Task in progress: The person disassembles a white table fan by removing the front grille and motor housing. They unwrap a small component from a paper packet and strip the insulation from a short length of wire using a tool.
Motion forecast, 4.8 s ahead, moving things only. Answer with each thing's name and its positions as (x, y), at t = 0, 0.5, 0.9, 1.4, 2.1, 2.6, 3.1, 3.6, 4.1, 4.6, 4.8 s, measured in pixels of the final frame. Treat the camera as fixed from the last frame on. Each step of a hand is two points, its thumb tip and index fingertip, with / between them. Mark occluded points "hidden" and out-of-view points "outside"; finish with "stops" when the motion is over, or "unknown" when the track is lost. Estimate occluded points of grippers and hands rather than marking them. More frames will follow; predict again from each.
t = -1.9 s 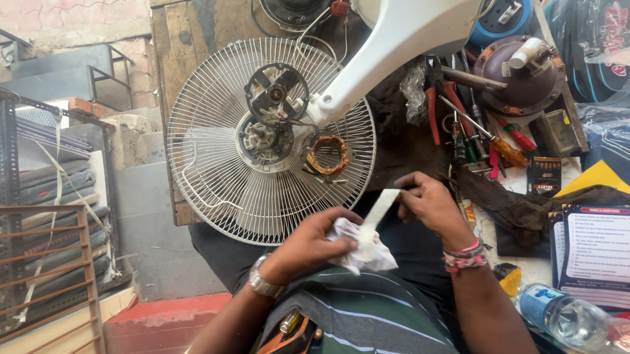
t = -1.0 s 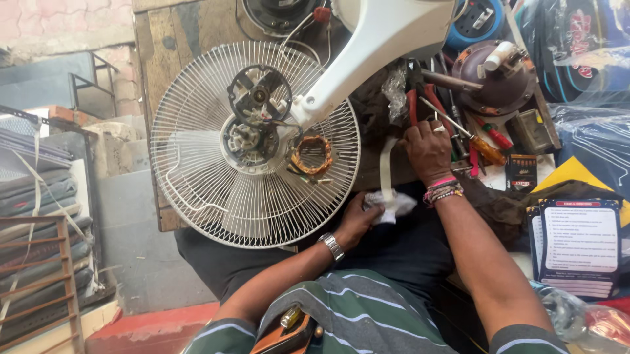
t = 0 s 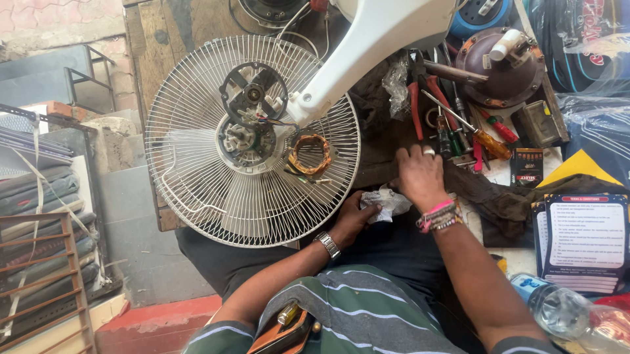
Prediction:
strip of masking tape: (388, 187) (400, 179) (386, 176) (387, 166) (394, 168) (415, 168) (480, 146) (401, 153) (408, 131) stops
newspaper packet: (386, 205) (390, 205) (388, 205) (385, 205) (391, 211) (394, 205) (393, 221) (386, 230) (392, 214) (405, 179) (410, 175)
left hand: (381, 206)/(376, 199) (380, 207)/(378, 198) (379, 206)/(377, 198) (376, 206)/(375, 199) (381, 214)/(381, 198) (382, 200)/(387, 200) (381, 214)/(385, 213) (378, 225)/(381, 223) (379, 213)/(382, 198) (385, 186)/(390, 164) (406, 194)/(389, 147)
right hand: (394, 183)/(403, 160) (404, 178)/(412, 164) (412, 156)/(405, 155) (400, 122)/(398, 121) (396, 190)/(397, 172) (410, 183)/(423, 172) (467, 157)/(482, 147) (399, 150)/(408, 136) (416, 197)/(407, 178) (433, 181)/(430, 170) (425, 192)/(430, 168)

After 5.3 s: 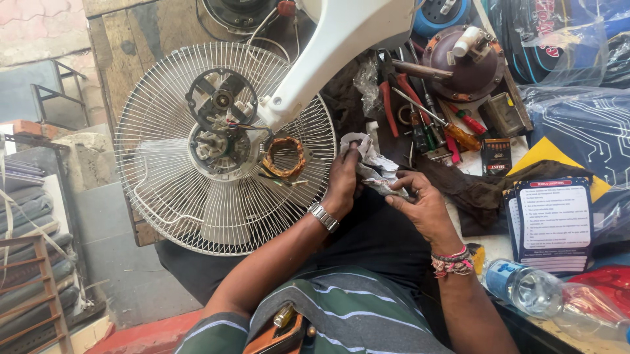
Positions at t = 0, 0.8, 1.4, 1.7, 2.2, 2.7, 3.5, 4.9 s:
newspaper packet: (374, 165) (377, 158) (371, 154) (374, 155) (375, 158) (368, 149) (382, 147) (373, 150)
left hand: (356, 144)/(364, 149) (373, 168)/(353, 144) (364, 179)/(367, 162) (378, 181)/(365, 168) (382, 184)/(359, 183) (380, 184)/(361, 169) (379, 204)/(371, 170) (379, 208)/(371, 176)
right hand: (390, 197)/(394, 186) (382, 177)/(385, 152) (385, 158)/(385, 144) (386, 154)/(392, 143) (402, 146)/(400, 144) (385, 137)/(386, 129) (424, 138)/(426, 130) (342, 135)/(358, 118)

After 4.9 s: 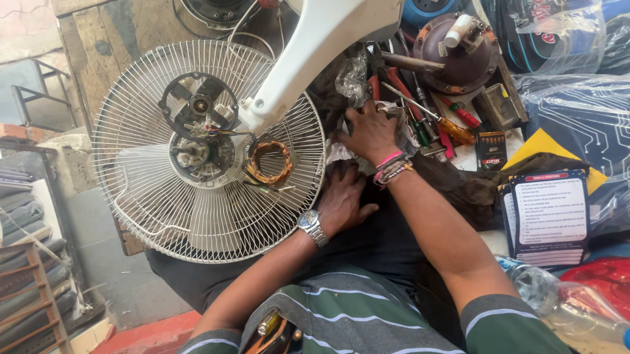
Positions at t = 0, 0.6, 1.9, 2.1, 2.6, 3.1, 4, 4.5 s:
left hand: (374, 210)/(365, 177) (373, 194)/(347, 157) (360, 210)/(365, 166) (361, 209)/(363, 168) (379, 318)/(399, 307) unknown
right hand: (334, 136)/(350, 117) (341, 137)/(345, 121) (396, 94)/(388, 94) (398, 114)/(394, 106) (406, 152)/(408, 146) (388, 155)/(389, 148) (371, 135)/(369, 132) (369, 133)/(371, 129)

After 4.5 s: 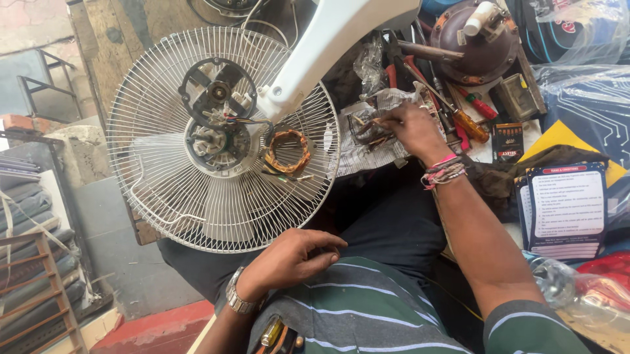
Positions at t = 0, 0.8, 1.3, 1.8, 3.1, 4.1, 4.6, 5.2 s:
short wire with yellow sleeves: hidden hidden hidden hidden (402, 128) (425, 130) (438, 123) (400, 146)
left hand: (332, 259)/(343, 243) (334, 255)/(342, 241) (334, 251)/(340, 237) (335, 250)/(341, 236) (337, 252)/(343, 235) (383, 187)/(373, 167) (384, 190)/(372, 176) (386, 163)/(385, 155)
right hand: (383, 125)/(385, 120) (392, 117)/(394, 118) (390, 117)/(391, 115) (392, 130)/(392, 124) (412, 124)/(412, 119) (438, 127)/(441, 122) (453, 122)/(455, 118) (425, 144)/(427, 138)

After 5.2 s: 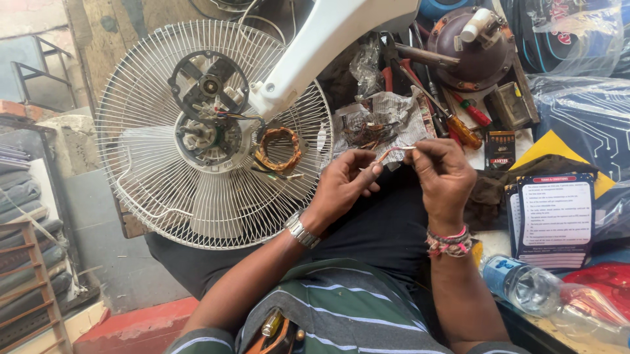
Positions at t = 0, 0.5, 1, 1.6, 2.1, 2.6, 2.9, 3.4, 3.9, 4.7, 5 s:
short wire with yellow sleeves: (390, 151) (363, 168) (356, 166) (366, 176) (371, 177) (371, 172) (360, 163) (324, 173) (324, 197) (308, 212) (310, 202)
left hand: (376, 168)/(375, 159) (348, 176)/(354, 169) (338, 175)/(347, 172) (353, 176)/(353, 164) (365, 160)/(370, 165) (364, 155)/(361, 159) (347, 186)/(338, 191) (314, 178)/(317, 170) (318, 202)/(317, 198) (305, 213)/(309, 210) (286, 196)/(291, 208)
right hand: (415, 151)/(417, 145) (388, 162)/(385, 153) (372, 165)/(362, 150) (374, 172)/(369, 164) (376, 173)/(376, 167) (378, 164)/(371, 162) (366, 162)/(360, 154) (335, 177)/(330, 170) (331, 209)/(328, 198) (316, 222)/(314, 210) (319, 212)/(318, 195)

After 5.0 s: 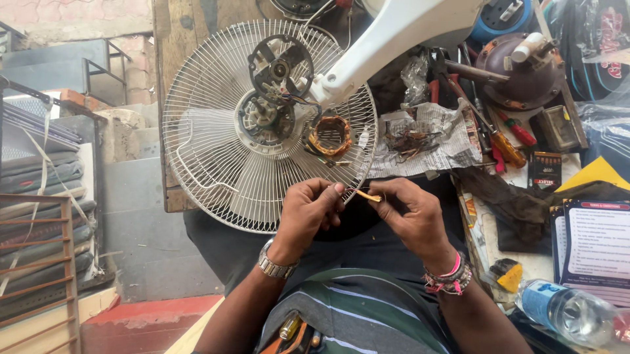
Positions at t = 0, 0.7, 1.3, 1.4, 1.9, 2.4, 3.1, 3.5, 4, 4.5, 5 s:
short wire with yellow sleeves: (362, 194) (360, 197) (359, 192) (362, 196) (372, 196) (362, 208) (361, 190) (362, 196) (362, 203) (366, 218) (356, 205)
left hand: (339, 186)/(341, 199) (346, 197)/(352, 197) (352, 202)/(355, 204) (354, 205)/(357, 206) (368, 203)/(368, 200) (362, 188)/(361, 188) (350, 192)/(359, 195) (354, 197)/(360, 197) (352, 196)/(358, 193) (364, 216)/(367, 218) (352, 202)/(356, 204)
right hand: (371, 203)/(372, 187) (377, 194)/(374, 188) (377, 194)/(370, 183) (377, 194)/(371, 185) (378, 201)/(376, 193) (360, 224)/(360, 220) (382, 209)/(380, 200) (384, 210)/(378, 191) (379, 209)/(376, 204) (384, 194)/(382, 191) (412, 188)/(414, 183)

